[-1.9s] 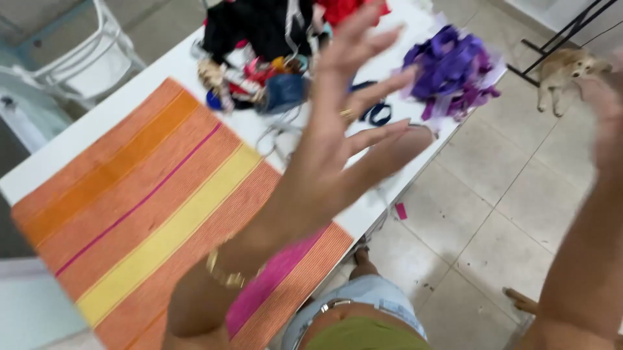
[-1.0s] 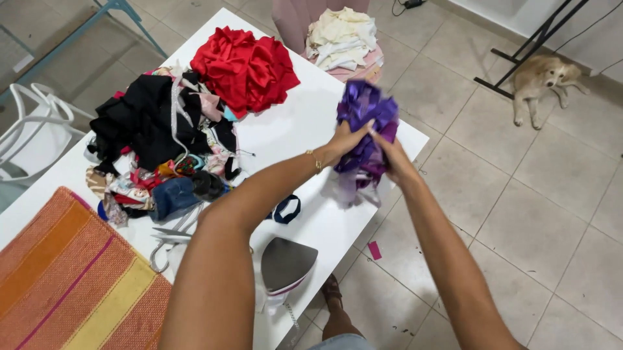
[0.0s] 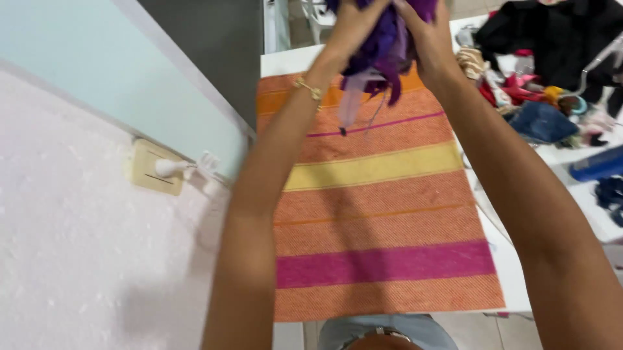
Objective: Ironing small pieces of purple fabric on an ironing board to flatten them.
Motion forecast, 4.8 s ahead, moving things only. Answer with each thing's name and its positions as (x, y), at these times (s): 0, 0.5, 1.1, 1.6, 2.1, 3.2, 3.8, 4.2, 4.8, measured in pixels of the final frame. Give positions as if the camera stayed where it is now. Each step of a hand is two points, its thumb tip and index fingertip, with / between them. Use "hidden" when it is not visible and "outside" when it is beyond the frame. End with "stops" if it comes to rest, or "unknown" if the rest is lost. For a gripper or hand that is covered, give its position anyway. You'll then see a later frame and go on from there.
pile of purple fabric scraps: (380, 39) (355, 122) (350, 141) stops
white and magenta iron: (561, 272) (561, 272) (561, 272) (561, 272) (561, 272) (561, 272) (561, 272) (561, 272) (480, 304)
long purple satin strip with wide end: hidden hidden (344, 99) (324, 211) (331, 268) (318, 213) (356, 267) (370, 268) (371, 269)
left hand: outside (352, 104)/(343, 113) (343, 120)/(350, 112) (271, 226)/(262, 237) (313, 270)/(322, 266) (313, 175)/(325, 149) (287, 260)/(290, 258) (345, 263)/(337, 249) (349, 268)/(339, 261)
right hand: (395, 0)/outside (372, 118)/(381, 110) (377, 71)/(337, 85) (415, 174)/(396, 169) (361, 281)/(353, 275) (332, 245)/(329, 230) (405, 267)/(409, 257) (545, 280)/(587, 294) (489, 306)/(494, 309)

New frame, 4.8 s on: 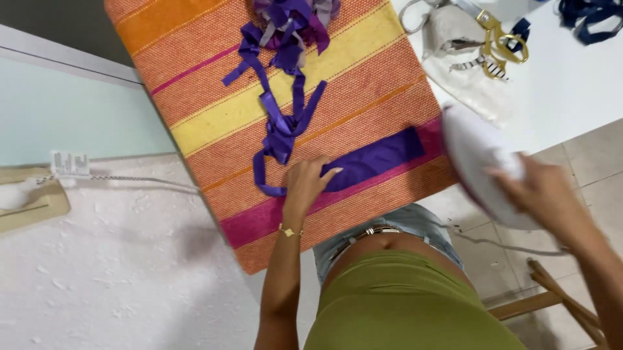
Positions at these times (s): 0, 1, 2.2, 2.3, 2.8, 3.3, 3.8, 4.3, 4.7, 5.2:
white and magenta iron: (487, 167) (345, 177) (489, 178) (517, 182) outside (617, 74) (593, 90) stops
long purple satin strip with wide end: (365, 163) (370, 157) (372, 160) (386, 156) (434, 129) (431, 117) (443, 127) (442, 108) (387, 137) (371, 143)
left hand: (342, 171)/(329, 165) (301, 181)/(298, 185) (353, 182)/(337, 182) (387, 176)/(382, 170) (443, 133)/(454, 114) (434, 127)/(442, 97) (447, 145)/(455, 106) (288, 210)/(302, 210) (243, 235)/(246, 247) (251, 223)/(250, 237)
right hand: (497, 167)/(502, 167) (329, 188)/(350, 182) (496, 174)/(498, 201) (528, 183)/(525, 205) outside (607, 89)/outside (540, 150)/(518, 138) (566, 18)/outside (505, 45)/(514, 20) (508, 85)/(505, 74)

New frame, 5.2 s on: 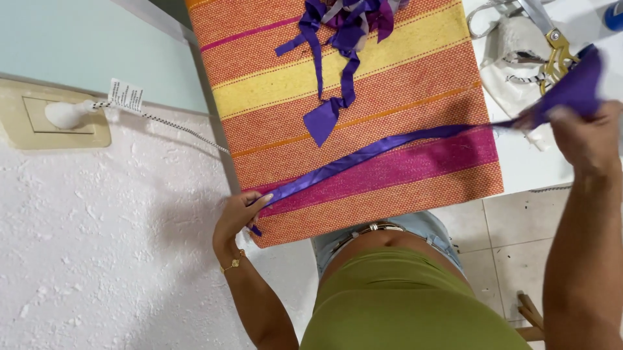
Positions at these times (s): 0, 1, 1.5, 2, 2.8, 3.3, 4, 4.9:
white and magenta iron: outside outside outside outside (367, 175) (377, 172) (358, 159) (345, 174)
long purple satin strip with wide end: (409, 138) (389, 154) (394, 145) (394, 146) (393, 142) (396, 139) (397, 134) (384, 142)
left hand: (269, 196)/(266, 210) (275, 191)/(273, 200) (288, 182)/(282, 186) (286, 183)/(281, 193) (282, 190)/(283, 196) (281, 191)/(282, 197) (267, 195)/(267, 201) (238, 212)/(241, 217)
right hand: (561, 105)/(559, 95) (472, 137)/(473, 130) (616, 162)/outside outside (354, 181)/(370, 179) (366, 173)/(382, 178) (346, 181)/(357, 167) (328, 188)/(341, 173)

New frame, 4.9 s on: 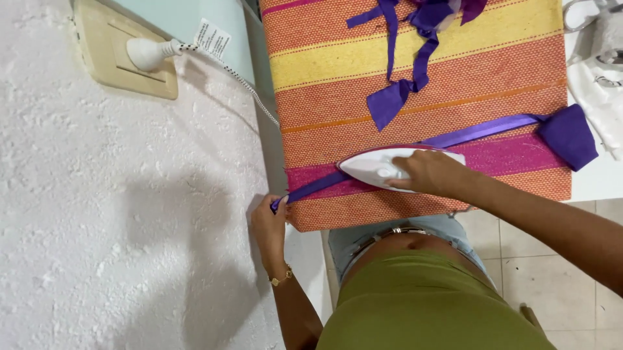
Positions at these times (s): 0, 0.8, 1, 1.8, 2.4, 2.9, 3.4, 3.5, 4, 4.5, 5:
white and magenta iron: (391, 169) outside outside outside (512, 183) (488, 183) (561, 201) (567, 200) (528, 175) (406, 119) (370, 192)
long purple satin strip with wide end: (453, 138) (494, 130) (504, 128) (566, 138) stops
purple satin strip with diamond-shaped end: (407, 86) (407, 86) (407, 86) (400, 91) (387, 139) (382, 158) outside (569, 43) (390, 169) (364, 167) (362, 154)
left hand: (284, 197)/(285, 202) (432, 157)/(432, 148) (448, 160)/(449, 143) (401, 106)/(370, 91) (371, 182)/(364, 182) (346, 197)/(351, 198) outside (521, 60)/outside (388, 234)/(393, 226) (351, 251)/(351, 244) (343, 249)/(345, 250)
right hand: (386, 182)/(396, 167) outside outside outside (511, 213)/(530, 214) (491, 205)/(504, 208) (554, 218)/(559, 234) (560, 217)/(563, 233) (527, 194)/(546, 208) (394, 118)/(411, 117) (363, 197)/(374, 182)

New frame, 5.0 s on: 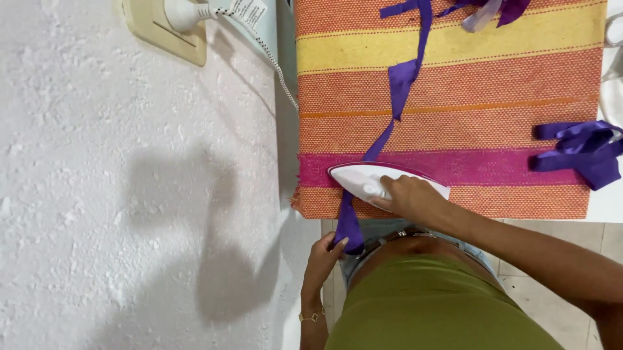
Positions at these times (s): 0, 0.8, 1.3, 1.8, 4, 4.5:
pile of purple fabric scraps: (492, 10) (492, 10) (492, 10) (492, 10) outside outside
white and magenta iron: (382, 185) (584, 186) outside outside hidden hidden
purple satin strip with diamond-shaped end: (378, 146) (393, 99) (414, 111) (591, 140) (339, 3) (339, 3)
left hand: (347, 238)/(348, 240) (402, 84)/(393, 76) (429, 109)/(429, 100) (604, 148)/(601, 131) outside outside
right hand: (374, 189)/(386, 176) (589, 190)/(595, 221) outside outside unknown

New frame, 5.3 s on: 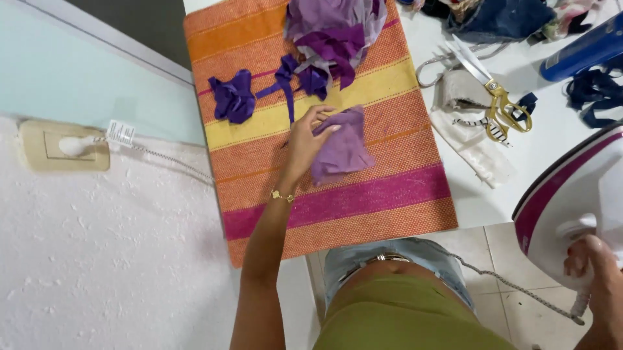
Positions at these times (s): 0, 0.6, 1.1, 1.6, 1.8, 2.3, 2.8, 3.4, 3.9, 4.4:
white and magenta iron: (572, 209) (548, 206) (506, 236) (521, 240) (563, 261) (582, 261) (486, 226) (514, 255) (522, 262) (447, 227)
long sheer lilac fabric strip: (343, 144) (349, 178) (374, 194) (410, 194) (522, 157) (396, 188) (326, 203) (311, 209) (323, 203) (321, 200)
left hand: (340, 129)/(335, 110) (349, 167)/(356, 161) (348, 204)/(329, 170) (430, 169)/(438, 167) (526, 139)/(552, 131) (336, 226)/(347, 223) (243, 227)/(238, 231) (396, 180)/(399, 171) (400, 167)/(397, 151) (360, 178)/(372, 167)
right hand: (589, 239)/(583, 269) (554, 242)/(553, 271) (508, 269)/(511, 271) (523, 273)/(526, 276) (561, 292)/(557, 309) (589, 292)/(573, 320) (489, 258)/(495, 256) (514, 282)/(519, 283) (522, 292)/(526, 292) (443, 225)/(449, 239)

